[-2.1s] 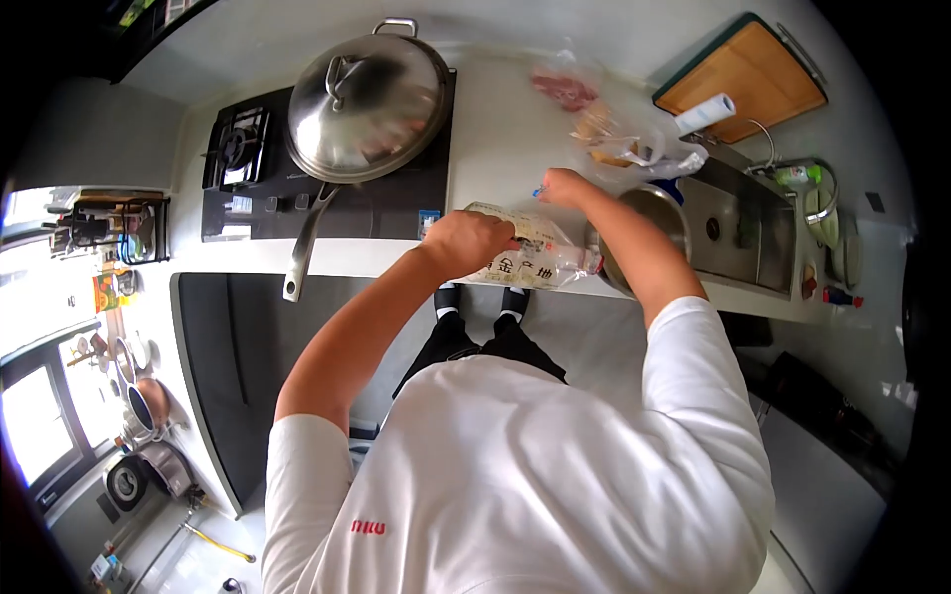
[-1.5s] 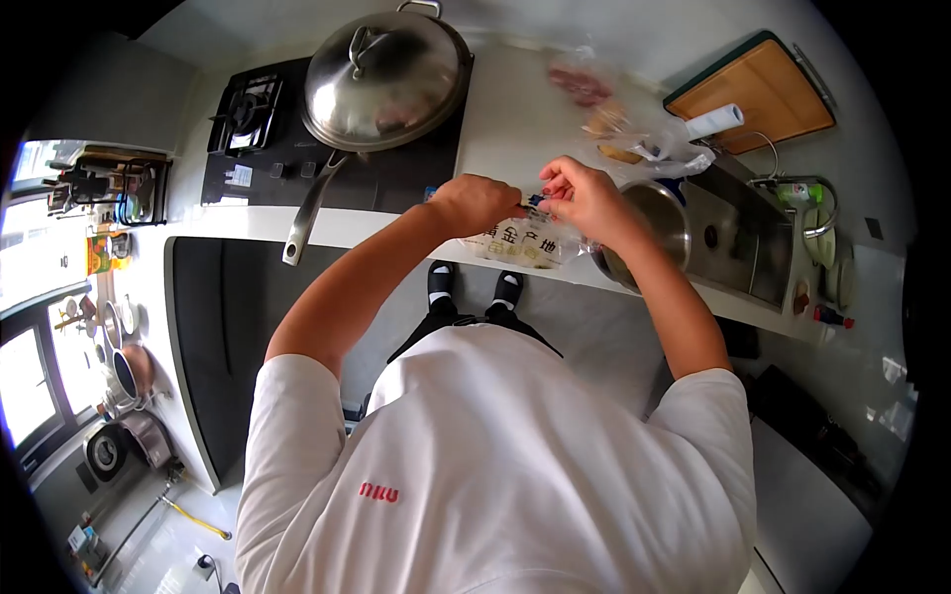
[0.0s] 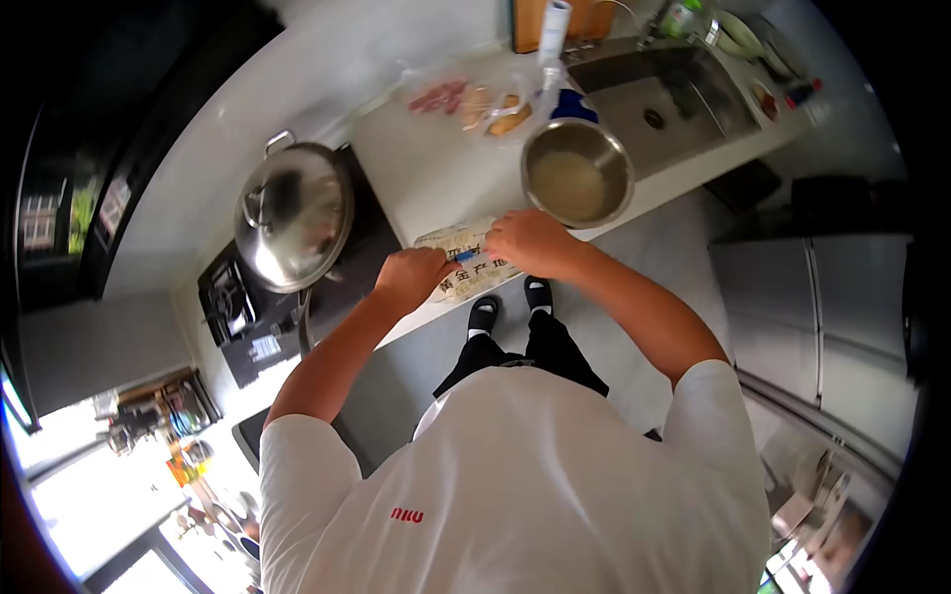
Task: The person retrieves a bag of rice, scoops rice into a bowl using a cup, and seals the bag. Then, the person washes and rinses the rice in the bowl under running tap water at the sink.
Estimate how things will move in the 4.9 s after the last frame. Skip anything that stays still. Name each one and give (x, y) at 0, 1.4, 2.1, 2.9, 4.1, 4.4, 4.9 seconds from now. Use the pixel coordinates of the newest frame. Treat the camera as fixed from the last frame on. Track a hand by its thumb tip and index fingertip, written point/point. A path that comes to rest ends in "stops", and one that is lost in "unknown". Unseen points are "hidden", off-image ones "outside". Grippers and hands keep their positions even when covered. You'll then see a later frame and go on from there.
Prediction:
printed plastic rice bag: (467, 264) (810, 522) (764, 587) outside outside outside outside
small blue clip: (465, 255) (810, 526) (760, 591) outside outside outside outside
left hand: (458, 268)/(434, 270) (806, 520)/(808, 514) (756, 584)/(757, 583) outside outside stops
right hand: (496, 259)/(500, 248) (800, 528)/(796, 531) (753, 589)/(751, 590) outside outside outside outside

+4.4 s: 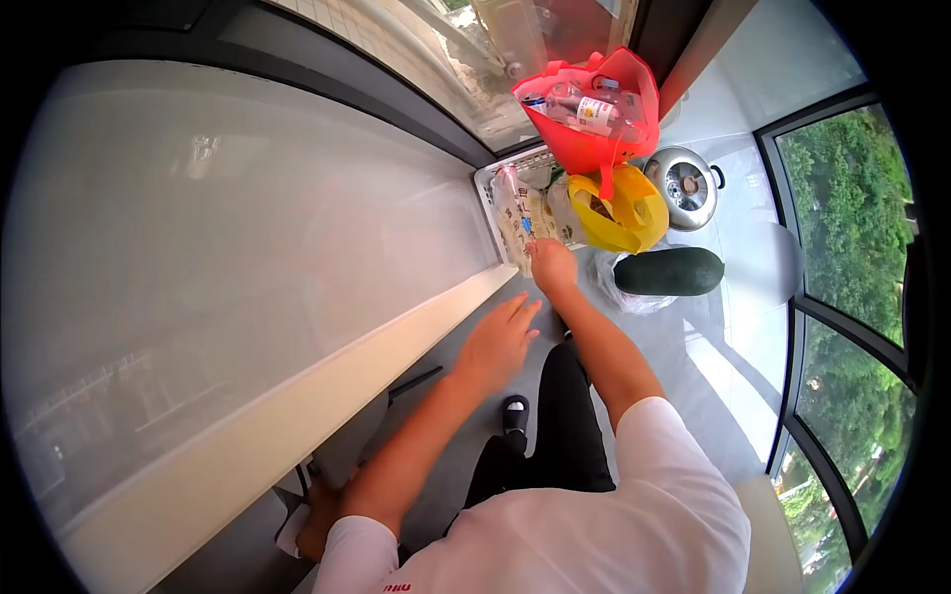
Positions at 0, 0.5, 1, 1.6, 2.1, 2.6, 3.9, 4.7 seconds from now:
printed plastic rice bag: (522, 217) (510, 165) (499, 232) hidden hidden hidden hidden hidden
small blue clip: (526, 224) (506, 172) (485, 228) hidden hidden hidden hidden hidden
left hand: (533, 332)/(537, 302) (504, 302)/(507, 285) (481, 441)/(484, 418) outside outside outside outside outside
right hand: (529, 246)/(537, 253) (508, 190)/(511, 194) (514, 317)/(521, 316) outside outside outside outside outside

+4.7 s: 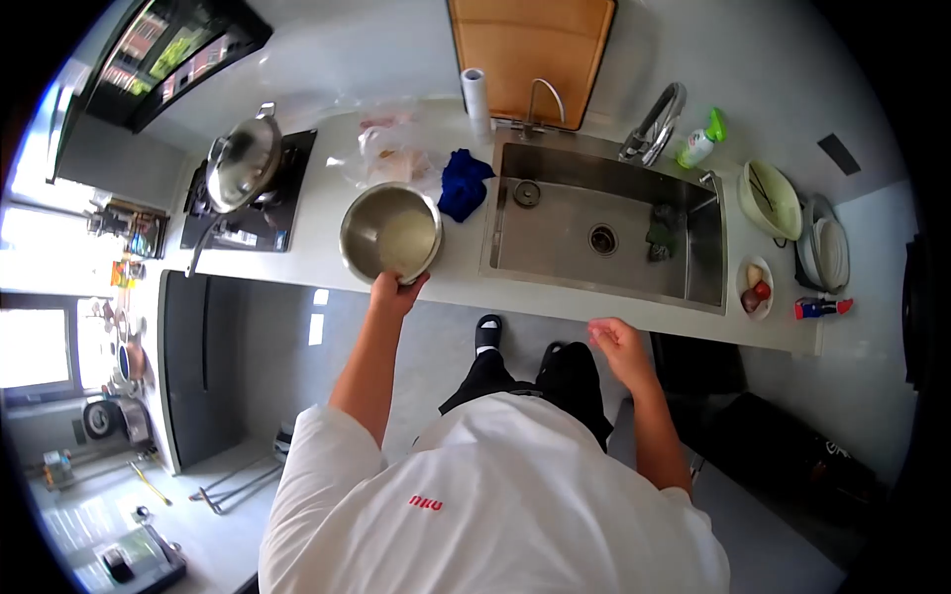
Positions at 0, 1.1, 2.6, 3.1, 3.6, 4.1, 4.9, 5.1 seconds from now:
stainless steel bowl: (391, 235) (644, 183) (623, 206) (618, 210) (595, 246) stops
left hand: (400, 266)/(404, 258) (611, 215)/(606, 218) (600, 221)/(597, 224) (597, 208)/(591, 192) (588, 242)/(584, 238) (588, 233)/(585, 229) (579, 244)/(576, 241) (578, 250)/(576, 245)
right hand: (595, 333)/(590, 327) (677, 150)/(677, 138) (617, 227)/(612, 215) (597, 224)/(598, 210) (596, 222)/(588, 223) (600, 225)/(598, 225) (604, 222)/(603, 227) (592, 233)/(586, 240)

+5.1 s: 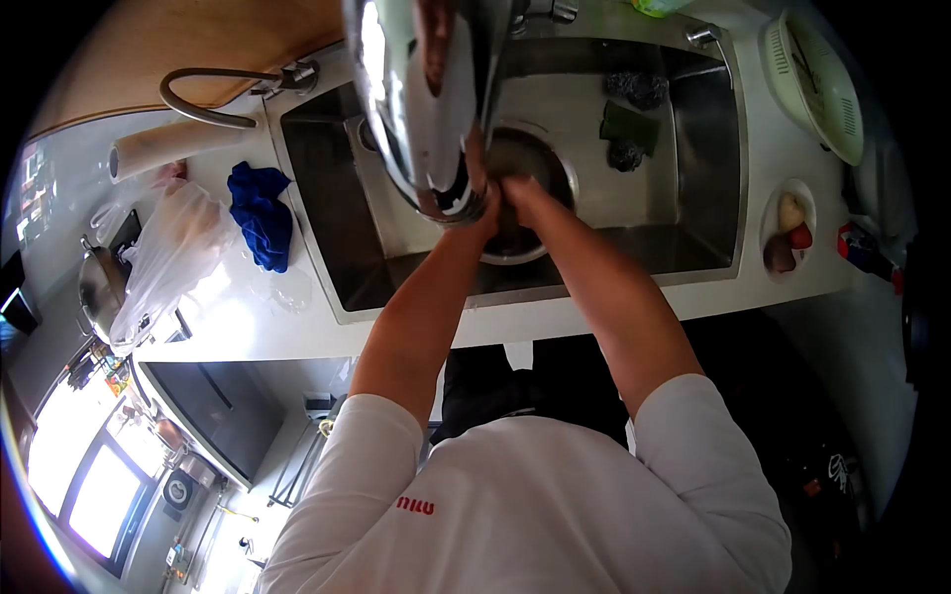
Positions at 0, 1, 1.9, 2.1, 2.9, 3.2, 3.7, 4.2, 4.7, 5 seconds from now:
left hand: (485, 198)/(483, 185) (482, 189)/(473, 180) (496, 198)/(488, 192) (488, 222)/(485, 207) (494, 205)/(496, 203) (481, 177)/(480, 175) (488, 220)/(487, 213) (485, 191)/(481, 178) (487, 184)/(486, 182) (490, 189)/(487, 189)
right hand: (498, 170)/(495, 177) (488, 168)/(486, 158) (506, 178)/(513, 166) (500, 178)/(498, 185) (498, 189)/(502, 192) (483, 164)/(487, 161) (501, 188)/(502, 200) (504, 172)/(505, 164) stops

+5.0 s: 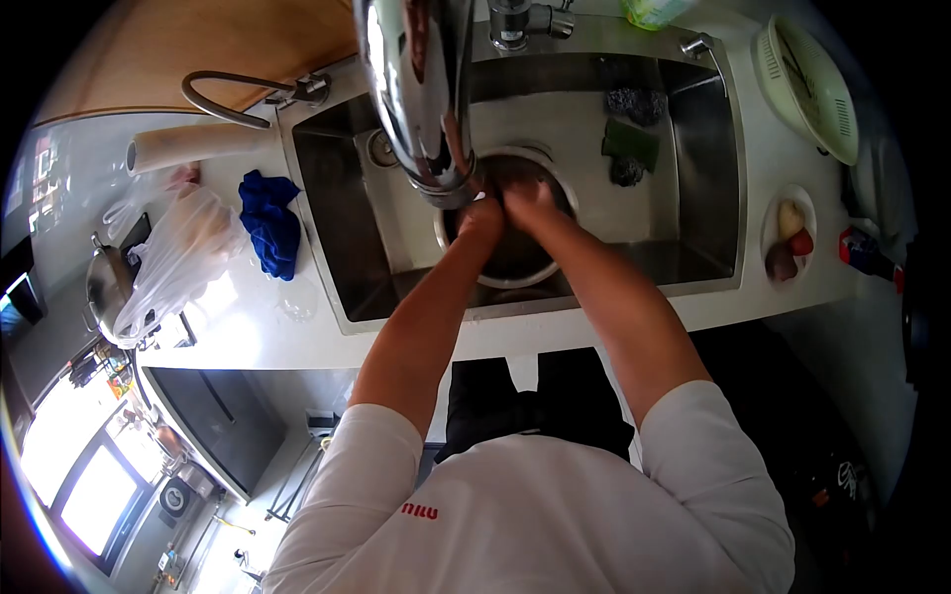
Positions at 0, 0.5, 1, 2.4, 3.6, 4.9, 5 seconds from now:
left hand: (492, 206)/(489, 207) (487, 225)/(482, 215) (489, 235)/(488, 235) (486, 200)/(485, 198) (492, 201)/(488, 191) (462, 189)/(479, 193) (450, 198)/(465, 203)
right hand: (502, 195)/(503, 182) (498, 198)/(501, 193) (510, 227)/(509, 217) (489, 182)/(494, 179) (500, 206)/(498, 184) (478, 177)/(468, 178) (477, 181)/(465, 184)

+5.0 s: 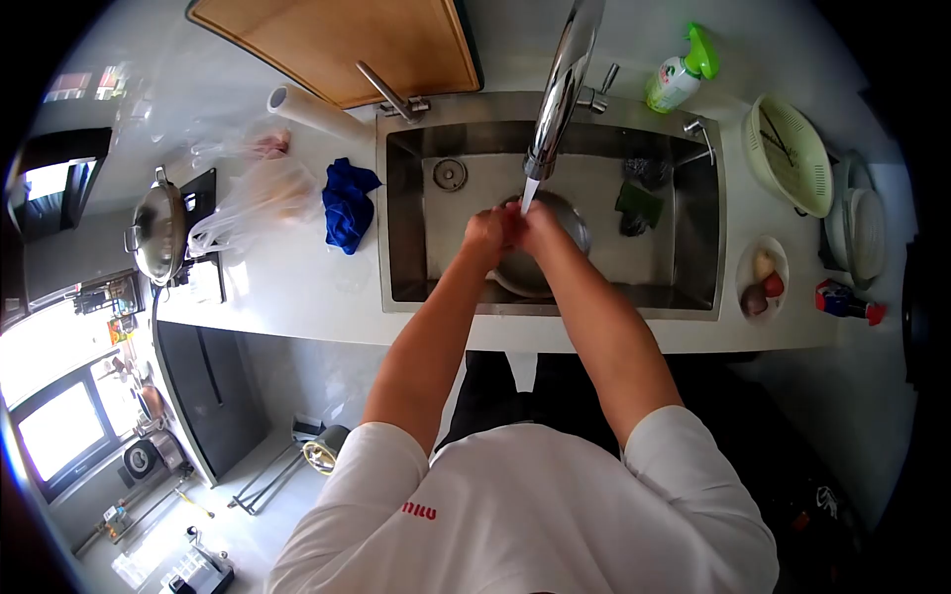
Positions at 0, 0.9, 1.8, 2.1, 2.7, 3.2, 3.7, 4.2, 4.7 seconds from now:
stainless steel bowl: (541, 245) (544, 234) (622, 253) (630, 257) (651, 270) (658, 279) (664, 281) stops
left hand: (500, 208)/(510, 214) (498, 241)/(483, 232) (569, 263)/(569, 266) (580, 264)/(581, 266) (598, 271)/(599, 272) (609, 279)/(606, 279) (612, 282)/(610, 281) (615, 285)/(612, 284) (615, 290)/(610, 286)
right hand: (518, 203)/(509, 204) (589, 236)/(600, 229) (666, 221)/(656, 201) (676, 222)/(665, 205) (695, 230)/(686, 223) (701, 235)/(698, 233) (708, 234)/(701, 233) stops

